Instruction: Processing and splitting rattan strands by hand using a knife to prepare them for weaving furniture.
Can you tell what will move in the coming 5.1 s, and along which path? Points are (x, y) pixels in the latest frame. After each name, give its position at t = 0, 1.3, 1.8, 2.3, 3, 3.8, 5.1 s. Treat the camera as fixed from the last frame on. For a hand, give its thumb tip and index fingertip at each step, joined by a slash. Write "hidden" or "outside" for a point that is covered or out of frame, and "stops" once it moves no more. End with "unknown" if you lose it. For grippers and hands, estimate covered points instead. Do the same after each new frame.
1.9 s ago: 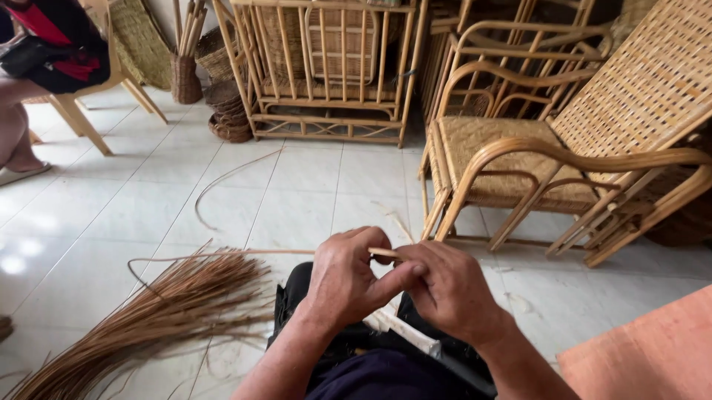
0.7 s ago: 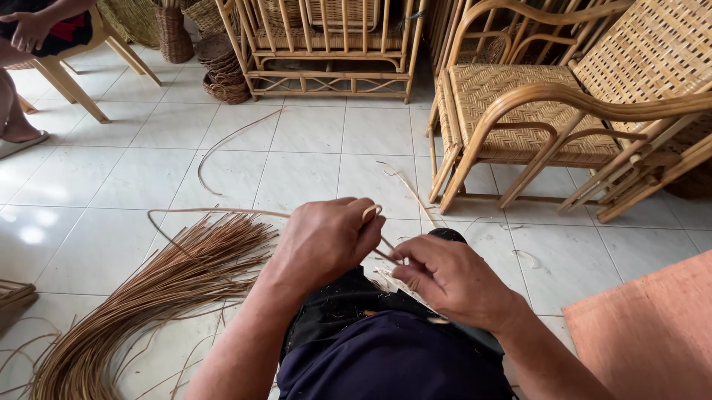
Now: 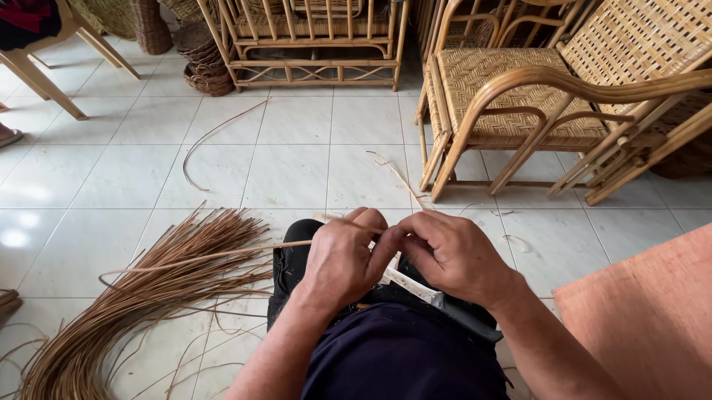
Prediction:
long thin rattan strand: (306, 243) (354, 217) (318, 202) (324, 102) (343, 222) (279, 215) (345, 220)
left hand: (401, 228)/(382, 240) (352, 233)/(335, 208) (94, 276)/(88, 264) outside (365, 239)/(347, 198) (347, 205)/(340, 215) (379, 222)/(358, 238)
right hand: (400, 243)/(397, 238) (458, 207)/(456, 203) (568, 152)/(565, 149) (538, 183)/(532, 180) (356, 225)/(359, 220) (364, 225)/(358, 222) (374, 238)/(370, 246)

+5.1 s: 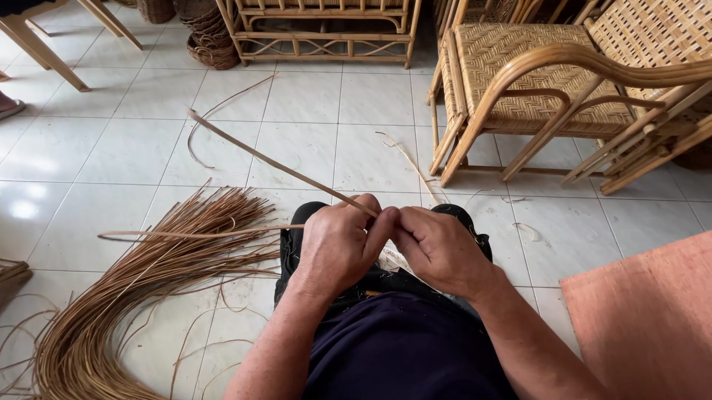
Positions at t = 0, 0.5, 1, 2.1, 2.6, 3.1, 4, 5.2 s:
long thin rattan strand: (362, 209) (346, 222) (375, 213) (360, 224) (367, 206) (366, 232) (371, 223) (363, 241)
left hand: (398, 213)/(375, 229) (316, 206)/(302, 223) (366, 197)/(337, 202) (335, 199)/(323, 217) (395, 204)/(380, 222) (346, 218)/(334, 236) (402, 224)/(379, 244) (341, 233)/(323, 245)
right hand: (391, 229)/(387, 236) (429, 231)/(421, 235) (410, 221)/(403, 219) (414, 235)/(410, 214) (398, 220)/(393, 222) (414, 237)/(410, 244) (398, 239)/(394, 242) (406, 251)/(403, 220)

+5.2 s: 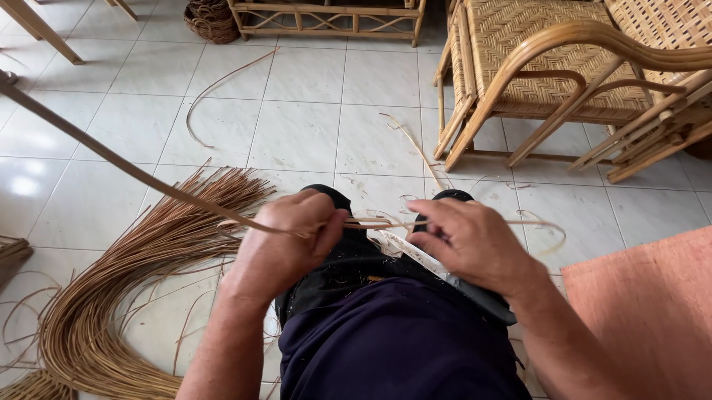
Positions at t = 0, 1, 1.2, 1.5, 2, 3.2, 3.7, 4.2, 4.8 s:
long thin rattan strand: (367, 224) (360, 230) (353, 228) (357, 225) (356, 217) (352, 237) (375, 155) (412, 135) (340, 223)
left hand: (344, 216)/(326, 228) (336, 230)/(317, 247) (311, 230)/(298, 247) (324, 222)/(307, 242) (380, 218)/(349, 241) (318, 244)/(313, 257) (310, 163)/(316, 137) (182, 125)/(165, 75) (370, 220)/(349, 236)
right hand: (411, 235)/(409, 204) (394, 233)/(392, 237) (402, 230)/(398, 232) (390, 239)/(387, 210) (377, 224)/(376, 225) (389, 237)/(383, 239) (426, 179)/(416, 179) (476, 169)/(467, 170) (369, 227)/(374, 230)

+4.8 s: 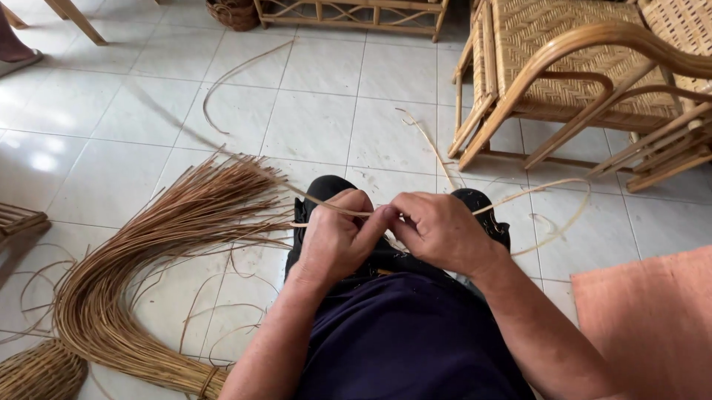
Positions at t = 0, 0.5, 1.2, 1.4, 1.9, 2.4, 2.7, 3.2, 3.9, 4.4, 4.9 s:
long thin rattan strand: (362, 213) (363, 230) (369, 240) (375, 233) (365, 226) (366, 248) (364, 255) (381, 243) (387, 242) (376, 236) (362, 253)
left hand: (392, 212)/(370, 227) (376, 232)/(356, 250) (354, 242)/(336, 263) (355, 238)/(339, 252) (389, 238)/(364, 243) (393, 253)/(370, 258) (389, 258)/(367, 266) (386, 235)/(369, 260) (371, 243)/(374, 240) (382, 248)/(379, 247) (386, 255)/(368, 268)
right hand: (390, 220)/(394, 223) (385, 234)/(385, 235) (386, 241)/(379, 240) (395, 239)/(390, 236) (404, 234)/(395, 251) (397, 253)/(395, 265) (391, 261)/(395, 271) (402, 254)/(390, 250) (418, 248)/(414, 260) (390, 255)/(384, 257) (385, 258)/(387, 261)

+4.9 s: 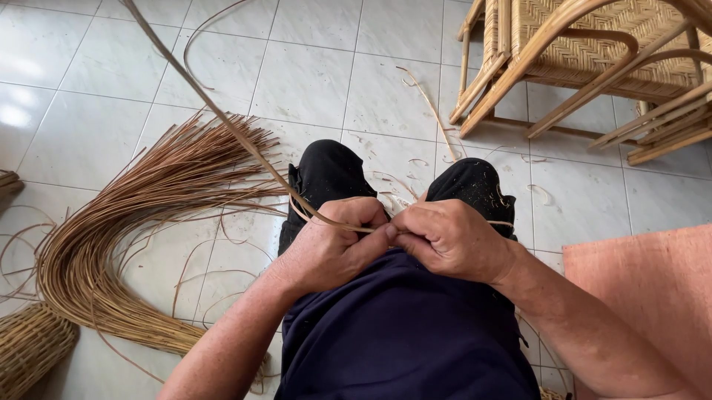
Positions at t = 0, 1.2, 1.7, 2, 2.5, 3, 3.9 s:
long thin rattan strand: (367, 230) (400, 213) (405, 201) (385, 174) (400, 195) stops
black-handled knife: hidden hidden (465, 249) (497, 266) (405, 230) (394, 208) (398, 204)
left hand: (395, 234)/(374, 247) (382, 224)/(381, 222) (388, 212)/(400, 207) (372, 188)/(380, 185) (388, 210)/(387, 216) (382, 214)/(381, 222) (384, 209)/(387, 213)
right hand: (391, 236)/(394, 239) (402, 221)/(404, 183) (505, 310)/(505, 276) (536, 329)/(510, 305) (440, 277)/(423, 234) (431, 252)/(411, 224) (428, 254)/(413, 225)

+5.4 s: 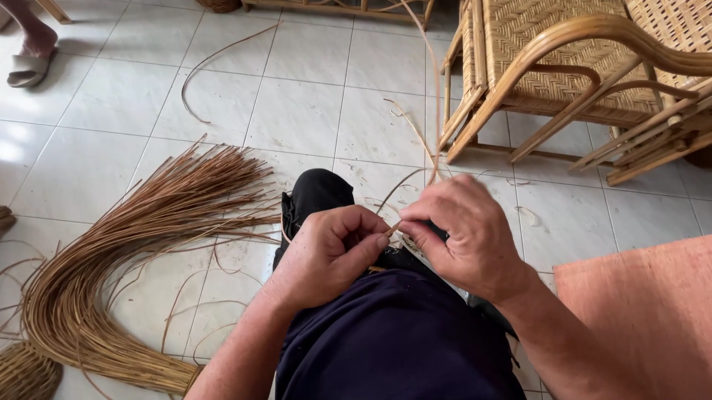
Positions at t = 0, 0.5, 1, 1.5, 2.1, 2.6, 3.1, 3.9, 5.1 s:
long thin rattan strand: (392, 230) (393, 236) (394, 242) (393, 246) (385, 228) (377, 215) (372, 211) (386, 237) (376, 236)
left hand: (382, 244)/(385, 246) (386, 250)/(388, 250) (386, 251)/(386, 250) (388, 255)/(389, 256) (358, 250)/(362, 249) (366, 234)/(367, 233) (363, 231)/(366, 228) (377, 247)/(378, 243) (364, 253)/(368, 229)
right hand: (401, 224)/(402, 219) (401, 235)/(393, 235) (399, 238)/(391, 239) (398, 232)/(396, 245) (488, 163)/(479, 172) (408, 201)/(395, 170) (400, 222)/(402, 200) (392, 237)/(394, 241) (391, 249)/(383, 250)

